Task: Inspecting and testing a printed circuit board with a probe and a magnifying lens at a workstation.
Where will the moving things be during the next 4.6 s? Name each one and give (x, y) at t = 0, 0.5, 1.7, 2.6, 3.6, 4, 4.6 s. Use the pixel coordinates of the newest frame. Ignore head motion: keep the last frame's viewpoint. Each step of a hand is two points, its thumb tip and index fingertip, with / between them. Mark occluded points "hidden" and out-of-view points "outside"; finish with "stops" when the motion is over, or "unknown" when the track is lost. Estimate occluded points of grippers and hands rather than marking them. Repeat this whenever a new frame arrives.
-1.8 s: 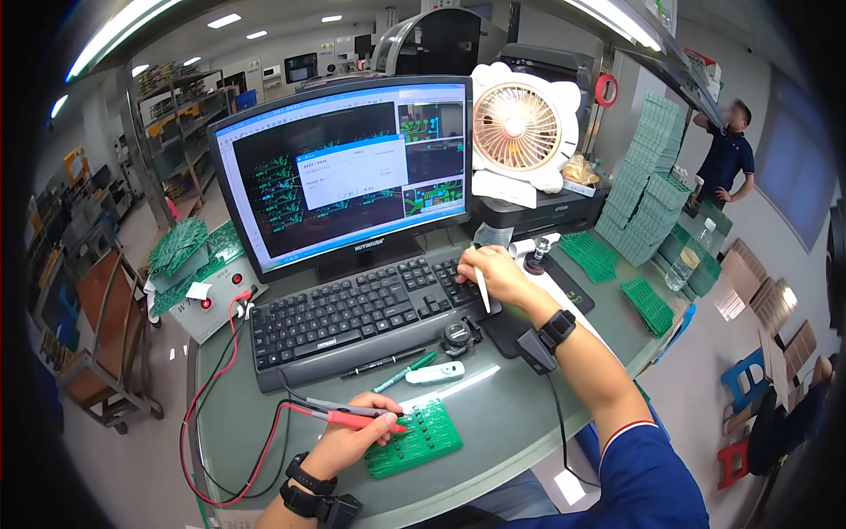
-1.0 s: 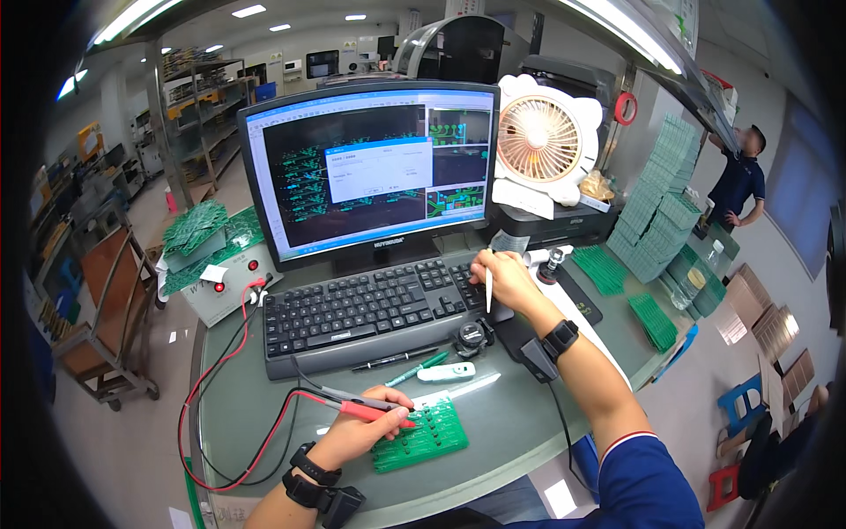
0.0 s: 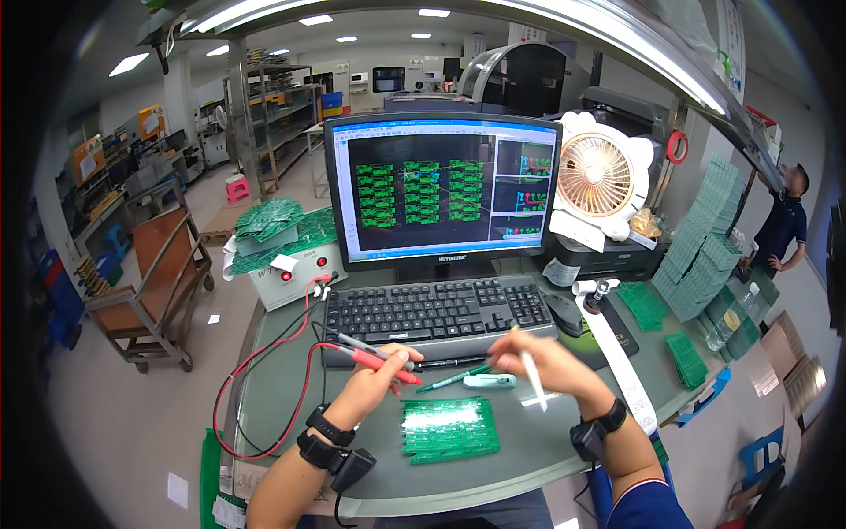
red test probe: (385, 366) (383, 370) (345, 370) (371, 415) (364, 406) (366, 415) (364, 419)
gray test probe: (374, 352) (377, 355) (335, 357) (377, 405) (459, 398) (470, 406) (469, 410)
white craft knife with yellow tip: (531, 374) (501, 406) (443, 447) (472, 431) (497, 380) (491, 409) (487, 414)
stack of green circuit boards: (449, 428) (449, 428) (440, 444) (436, 449) stops
left hand: (409, 356)/(421, 362) (390, 352)/(411, 354) (363, 359)/(374, 359) (393, 406)/(403, 427) (390, 422)/(381, 416) (390, 426)/(384, 421) (391, 431)/(381, 422)
right hand: (506, 360)/(504, 350) (477, 412)/(474, 384) (444, 473)/(416, 422) (438, 447)/(431, 409) (471, 389)/(467, 391) (454, 410)/(462, 408) (448, 418)/(459, 413)

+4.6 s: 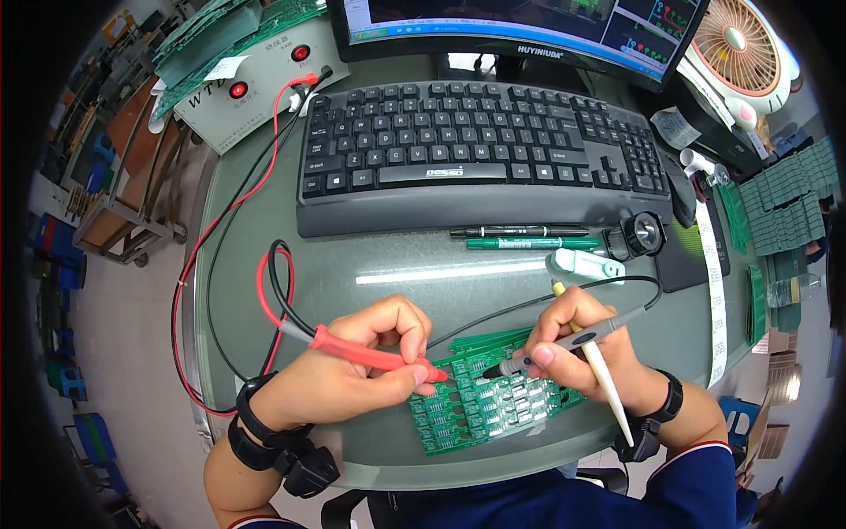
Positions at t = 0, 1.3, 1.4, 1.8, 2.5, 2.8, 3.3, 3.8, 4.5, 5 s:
red test probe: (374, 357) (375, 360) (375, 360) (375, 360) (376, 364) (377, 361) (376, 382) hidden (418, 458) (406, 477)
gray test probe: (566, 344) (560, 347) (559, 348) (558, 351) (558, 352) (559, 351) (416, 373) (406, 393) (387, 429) (394, 460)
white craft knife with yellow tip: (595, 360) (591, 363) (590, 364) (589, 366) (589, 368) (590, 367) (571, 396) (546, 390) (687, 286) (677, 273)
left hand: (426, 376)/(407, 362) (426, 375)/(407, 363) (426, 375)/(407, 363) (426, 376)/(407, 362) (426, 379)/(407, 365) (427, 377)/(411, 357) (426, 418)/(443, 394) unknown

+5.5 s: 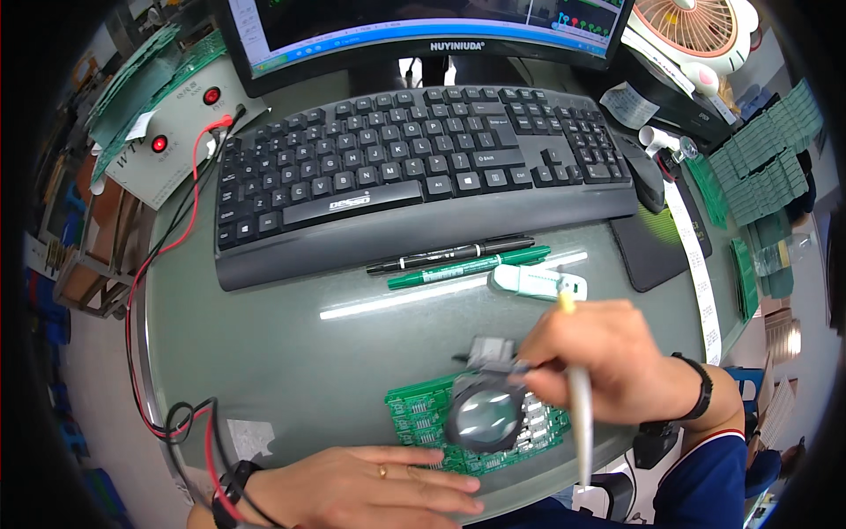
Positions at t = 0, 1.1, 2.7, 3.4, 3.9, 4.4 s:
white craft knife with yellow tip: (578, 386) (606, 411) (600, 408) (600, 408) (599, 409) (604, 423)
black magnifying loupe: (485, 403) (456, 404) stops
left hand: outside outside/(442, 504) stops
right hand: (525, 377)/(541, 360) (520, 433)/(519, 411) (511, 444)/(515, 412) (506, 437)/(511, 395) (506, 439)/(510, 400) (509, 448)/(518, 413)

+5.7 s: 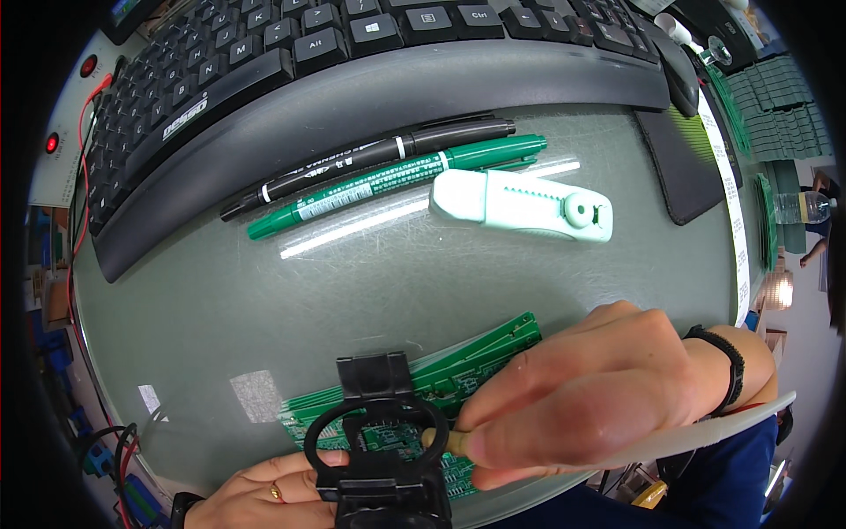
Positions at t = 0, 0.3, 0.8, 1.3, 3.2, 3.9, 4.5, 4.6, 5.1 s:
white craft knife with yellow tip: (628, 450) (622, 454) (631, 442) (626, 446) (626, 428) (624, 425) (625, 417) (627, 418) (634, 416)
left hand: outside outside outside/(401, 503) outside unknown
right hand: (492, 465)/(484, 442) (493, 471)/(483, 448) (475, 477)/(479, 444) (469, 485)/(474, 445) (480, 472)/(482, 426) (473, 467)/(476, 423) (480, 470)/(473, 427) (482, 466)/(473, 425) (515, 489)/(515, 470)

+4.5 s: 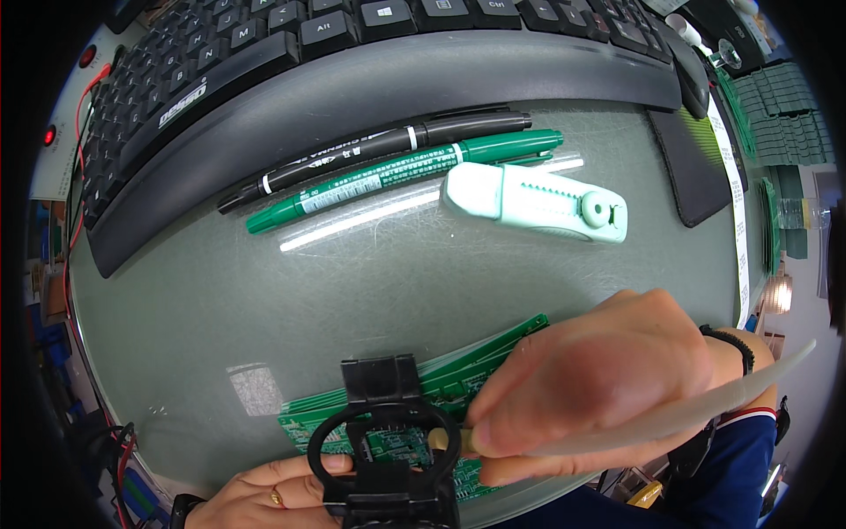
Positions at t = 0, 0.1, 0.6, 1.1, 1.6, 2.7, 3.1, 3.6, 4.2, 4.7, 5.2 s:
red test probe: hidden hidden hidden outside outside (182, 510) (198, 475) (226, 472) (232, 471) stops
gray test probe: hidden hidden hidden (250, 525) (271, 519) (579, 497) (592, 353) (567, 375) (569, 381) (561, 389) (556, 390)
white craft knife with yellow tip: (641, 427) (641, 427) (652, 426) (487, 501) (741, 240) (676, 468) (615, 402) (594, 398) (593, 401) (590, 410) (583, 407)
black magnifying loupe: (386, 447) (386, 447) (386, 447) (401, 481) (717, 186) stops
left hand: outside outside outside/(409, 509) outside outside (198, 527)/(267, 512) (268, 478)/(228, 450) (308, 466)/(251, 432) (316, 470)/(261, 438) (317, 465)/(264, 440) (313, 464)/(260, 435)
right hand: (491, 482)/(484, 437) (491, 476)/(484, 435) (527, 501)/(531, 485) outside/(457, 524) (691, 232)/(740, 209) outside/(455, 500) (465, 426)/(519, 394) (461, 425)/(507, 393) (461, 430)/(506, 399) (452, 441)/(496, 401) (449, 439)/(490, 403)

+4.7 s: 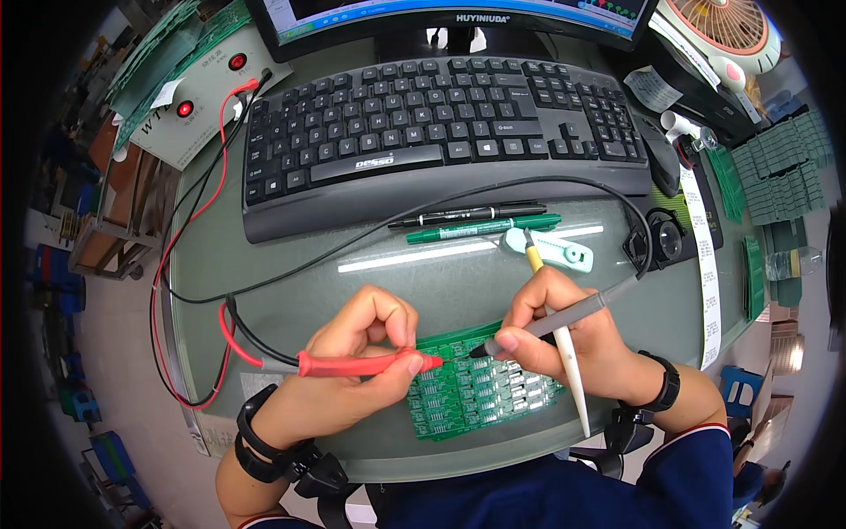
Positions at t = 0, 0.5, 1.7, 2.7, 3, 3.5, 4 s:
red test probe: (365, 365) (363, 363) (310, 358) (314, 373) (335, 367) (340, 360) (341, 363)
gray test probe: (546, 324) (544, 325) (282, 287) (295, 303) (335, 305) (344, 300) (345, 304)
white craft knife with yellow tip: (560, 337) (557, 335) (509, 266) (586, 340) (554, 359) stops
green marker pen: (482, 229) (482, 229) (424, 272) (586, 311) (565, 348) stops
left hand: (419, 363)/(398, 340) (418, 361)/(396, 337) (330, 296)/(370, 347) (358, 330)/(360, 397) (380, 326)/(374, 391) (386, 328)/(380, 391) (388, 334)/(384, 393)
right hand: (496, 344)/(517, 332) (494, 345)/(514, 333) (477, 280)/(465, 265) (520, 347)/(529, 325) (494, 368)/(514, 354) stops

